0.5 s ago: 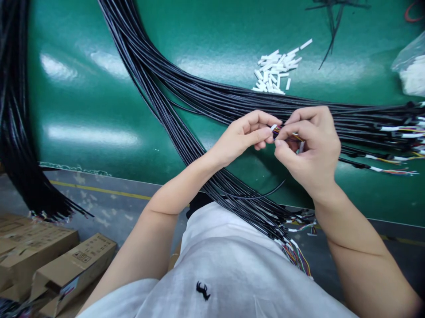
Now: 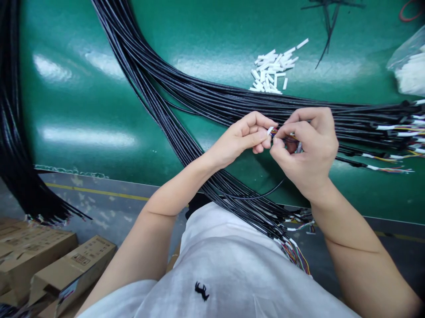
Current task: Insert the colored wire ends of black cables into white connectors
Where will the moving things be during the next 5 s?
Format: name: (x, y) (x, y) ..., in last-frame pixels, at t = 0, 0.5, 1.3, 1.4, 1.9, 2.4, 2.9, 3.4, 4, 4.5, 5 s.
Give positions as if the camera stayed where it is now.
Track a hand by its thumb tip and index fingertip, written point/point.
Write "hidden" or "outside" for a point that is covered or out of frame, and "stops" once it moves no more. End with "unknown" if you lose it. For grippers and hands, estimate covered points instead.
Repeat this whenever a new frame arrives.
small white connector: (270, 130) (270, 133) (261, 125) (259, 124) (262, 126) (265, 127) (269, 129) (270, 130) (270, 134) (266, 125) (271, 124)
left hand: (278, 130)/(274, 129) (282, 137)/(273, 131) (267, 125)/(267, 121) (265, 125)/(266, 120) (277, 126)/(271, 130) (283, 126)/(268, 133) (278, 131)/(272, 125) (277, 134)/(271, 127) (277, 143)/(269, 131) (274, 130)/(270, 120) (281, 141)/(267, 136)
right hand: (278, 136)/(276, 142) (277, 136)/(277, 141) (290, 117)/(297, 121) (291, 115)/(295, 120) (278, 132)/(287, 142) (271, 139)/(277, 137) (274, 137)/(278, 142) (276, 135)/(278, 140) (274, 139)/(274, 143) (280, 131)/(282, 137) (275, 138)/(275, 139)

